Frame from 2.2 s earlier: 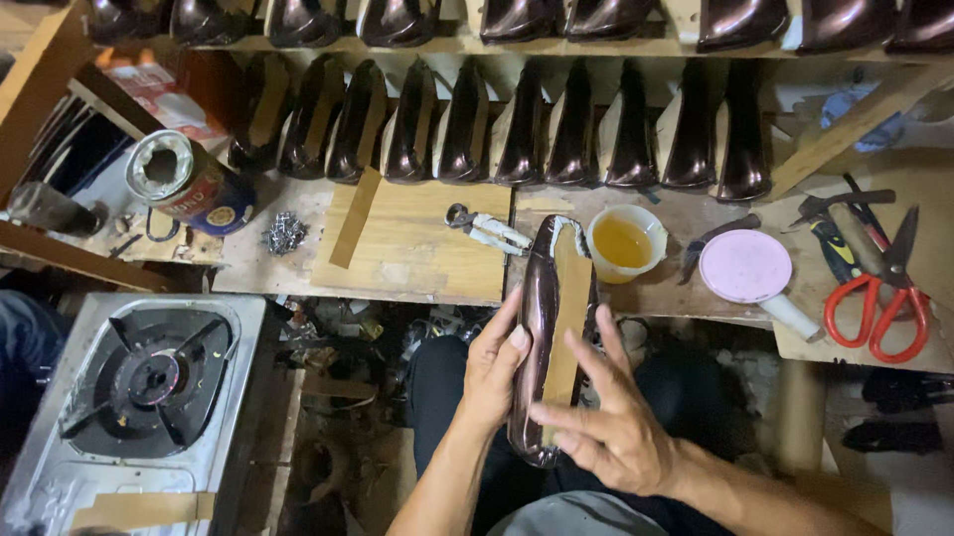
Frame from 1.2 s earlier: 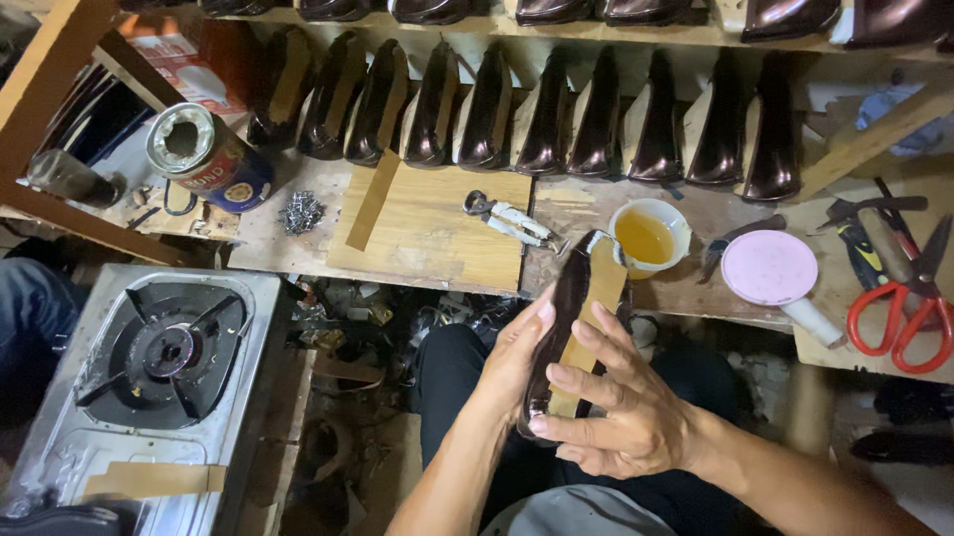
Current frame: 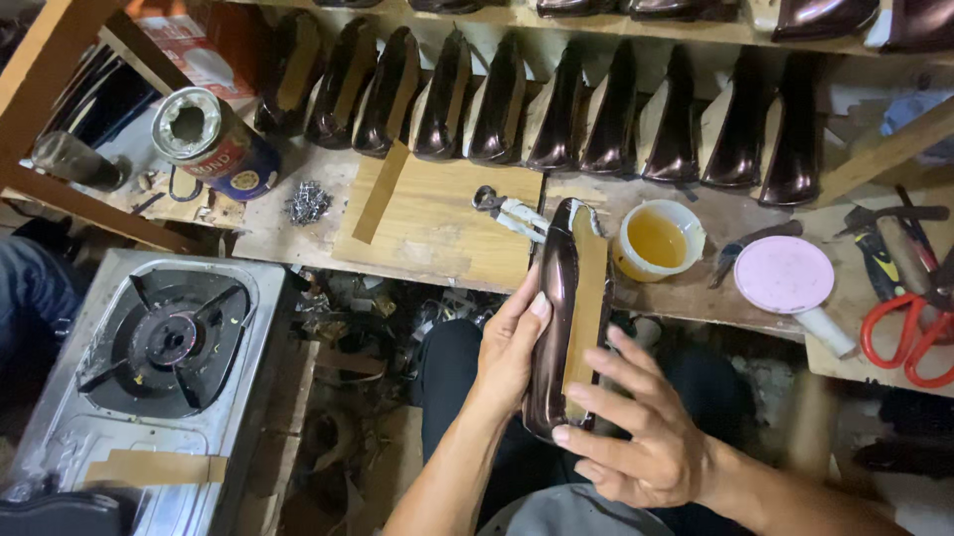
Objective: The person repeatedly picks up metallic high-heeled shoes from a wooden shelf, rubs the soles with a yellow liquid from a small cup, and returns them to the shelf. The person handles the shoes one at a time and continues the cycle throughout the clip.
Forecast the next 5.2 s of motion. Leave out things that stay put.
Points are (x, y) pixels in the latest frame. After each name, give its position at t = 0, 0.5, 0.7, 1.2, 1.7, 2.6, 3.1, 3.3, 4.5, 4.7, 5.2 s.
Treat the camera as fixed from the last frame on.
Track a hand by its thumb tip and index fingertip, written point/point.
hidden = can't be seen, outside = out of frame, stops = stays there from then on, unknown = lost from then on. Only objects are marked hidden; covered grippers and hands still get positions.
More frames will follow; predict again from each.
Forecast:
metallic burgundy shoe with tan sole: (569, 317) (543, 328) (527, 323) (551, 359) (564, 374) (572, 380) (560, 373) (562, 379) (503, 343) (521, 339) (568, 331)
left hand: (543, 303)/(546, 265) (504, 307)/(526, 271) (489, 326)/(493, 270) (519, 342)/(535, 288) (541, 352)/(558, 292) (560, 381)/(570, 309) (541, 356)/(559, 293) (553, 377)/(561, 304) (420, 315)/(510, 292) (465, 330)/(511, 286) (522, 320)/(553, 284)
right hand: (584, 463)/(563, 436) (602, 393)/(597, 365) (609, 282)/(629, 244) (642, 285)/(634, 285) (580, 350)/(566, 321) (618, 334)/(605, 304) (575, 378)/(566, 354) (599, 338)/(590, 308) (621, 256)/(623, 231) (618, 267)/(636, 240) (572, 419)/(549, 381)

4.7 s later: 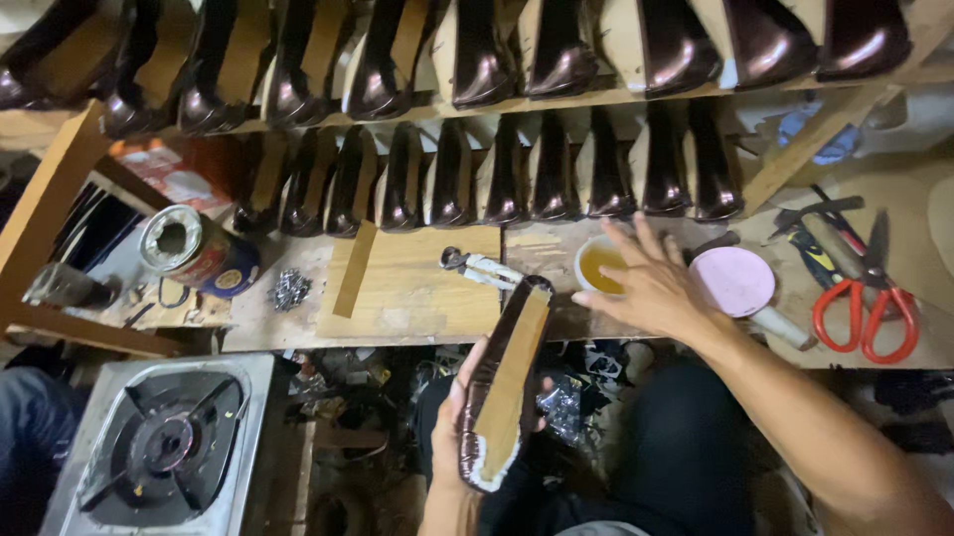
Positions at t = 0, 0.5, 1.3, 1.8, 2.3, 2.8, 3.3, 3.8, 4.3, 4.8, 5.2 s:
metallic burgundy shoe with tan sole: (505, 383) (548, 367) (565, 371) (566, 385) (572, 390) (567, 378) (557, 377) (555, 378) (522, 378) (541, 393) (554, 385)
left hand: (449, 384)/(489, 334) (502, 365)/(527, 325) (524, 358)/(545, 322) (527, 353)/(560, 333) (524, 353)/(561, 340) (532, 362)/(547, 326) (527, 381)/(534, 328) (530, 388)/(533, 329) (484, 388)/(487, 329) (497, 382)/(516, 337) (512, 373)/(526, 331)
right hand: (589, 298)/(601, 270) (562, 453)/(534, 419) (573, 451)/(547, 425) (567, 473)/(543, 445) (582, 491)/(560, 471) (595, 505)/(563, 473) (593, 494)/(564, 463) (591, 446)/(569, 416) (587, 303)/(601, 267) (564, 391)/(544, 338) (563, 416)/(536, 377)

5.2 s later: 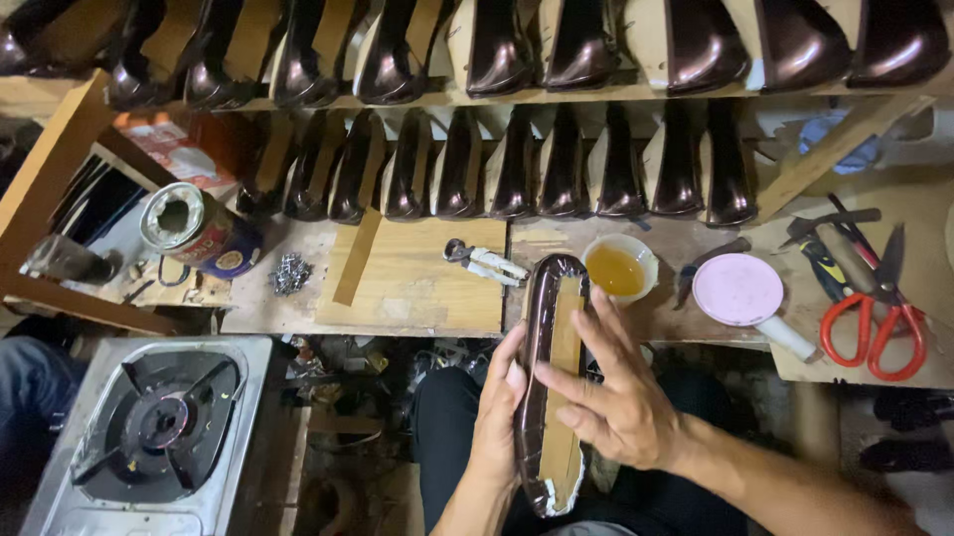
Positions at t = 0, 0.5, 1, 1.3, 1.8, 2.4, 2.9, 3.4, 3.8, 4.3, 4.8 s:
metallic burgundy shoe with tan sole: (553, 384) (551, 382) (558, 402) (551, 398) (549, 400) (535, 397) (496, 408) (506, 412) (509, 408) (495, 413) (519, 408)
left hand: (512, 370)/(527, 328) (517, 375)/(523, 327) (516, 416)/(537, 357) (517, 416)/(531, 356) (522, 418)/(530, 357) (496, 397)/(511, 343) (446, 393)/(516, 371) (453, 402)/(500, 353) (463, 400)/(508, 346) (451, 392)/(516, 357) (473, 387)/(508, 338)
right hand: (561, 416)/(536, 376) (557, 461)/(532, 442) (575, 354)/(565, 332) (581, 348)/(568, 325) (580, 345)/(574, 317) (577, 338)/(568, 306) (595, 305)/(608, 286) (595, 345)/(576, 317) (535, 416)/(514, 385) (582, 308)/(592, 272) (606, 340)/(581, 331)

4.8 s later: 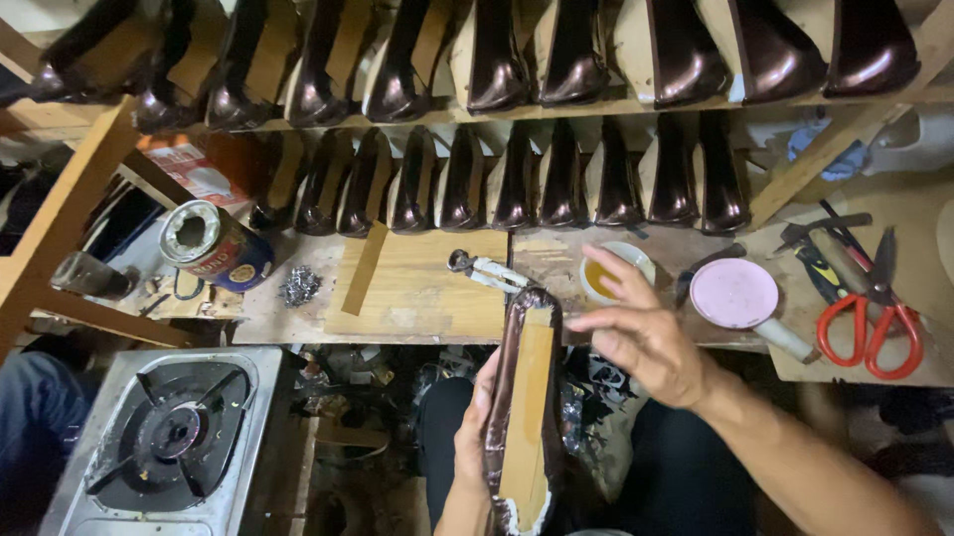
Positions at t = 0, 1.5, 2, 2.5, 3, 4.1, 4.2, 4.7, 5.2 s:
metallic burgundy shoe with tan sole: (523, 412) (537, 407) (501, 388) (461, 401) (525, 392) (542, 417) (539, 415) (515, 393) (506, 327)
left hand: (478, 392)/(512, 345) (491, 420)/(518, 351) (397, 400)/(497, 364) (404, 373)/(457, 344) (479, 348)/(516, 341) (496, 356)/(543, 345) (490, 354)/(544, 358) (462, 349)/(510, 343) (444, 310)/(456, 276)
right hand: (607, 344)/(583, 337) (571, 360)/(566, 314) (612, 378)/(614, 284) (591, 427)/(572, 349) (613, 337)/(622, 334) (558, 477)/(535, 415) (569, 504)/(544, 457) (580, 440)/(559, 388) (547, 409)/(579, 323)

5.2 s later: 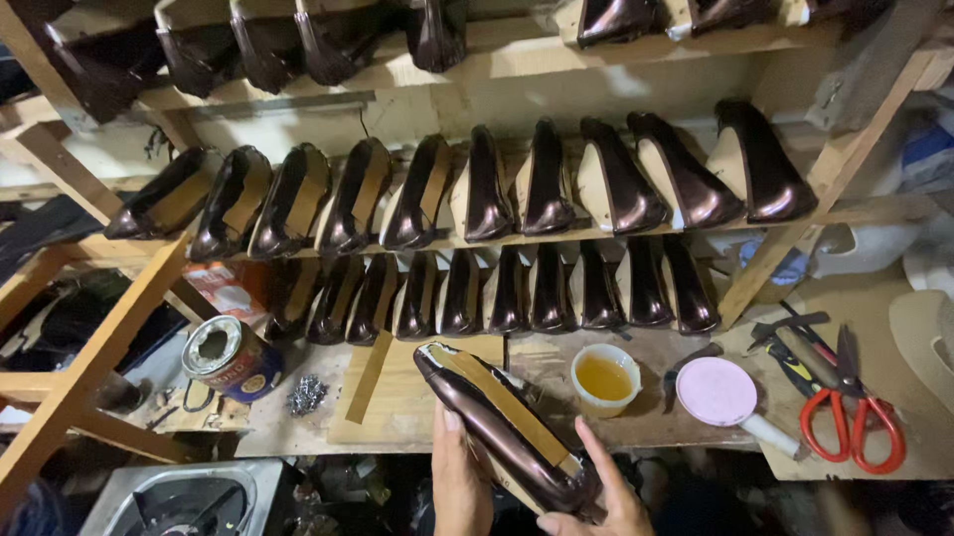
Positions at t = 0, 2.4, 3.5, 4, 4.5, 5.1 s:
metallic burgundy shoe with tan sole: hidden hidden hidden (445, 443) (482, 516) (554, 535)
left hand: (446, 411)/(456, 378) (467, 399)/(463, 386) (468, 396)/(466, 383) (462, 473)/(448, 429) (442, 516)/(459, 471) (520, 483)/(538, 448)

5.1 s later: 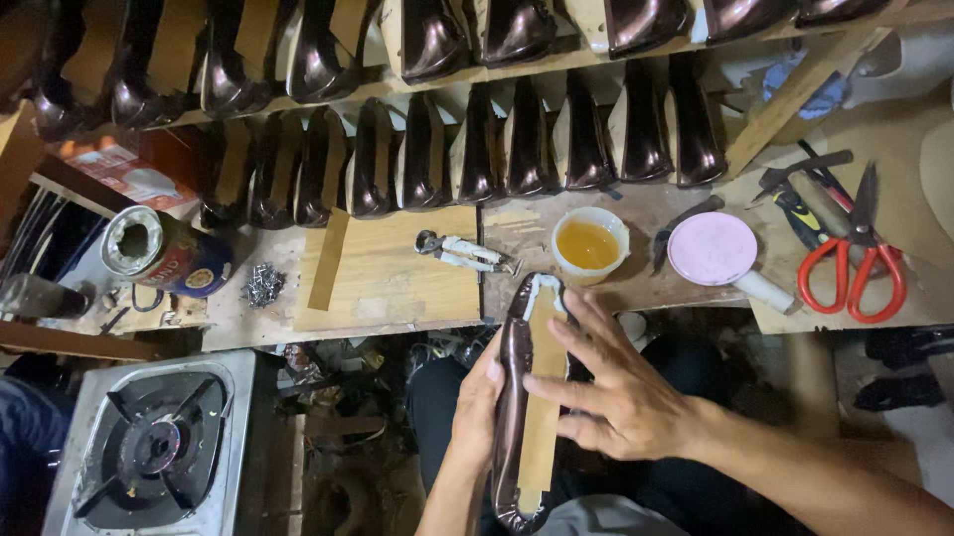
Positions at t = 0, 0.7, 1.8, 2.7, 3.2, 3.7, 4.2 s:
metallic burgundy shoe with tan sole: (532, 402) (543, 391) (552, 418) (530, 401) stops
left hand: (497, 361)/(518, 323) (510, 351)/(524, 314) (531, 383)/(541, 339) (497, 387)/(506, 324) (506, 391)/(512, 323) (525, 406)/(521, 338) (512, 389)/(517, 328)
right hand: (557, 423)/(527, 384) (556, 477)/(526, 461) (570, 380)/(551, 360) (574, 318)/(562, 297) (544, 382)/(519, 359) (570, 343)/(544, 320) (545, 385)/(527, 369)

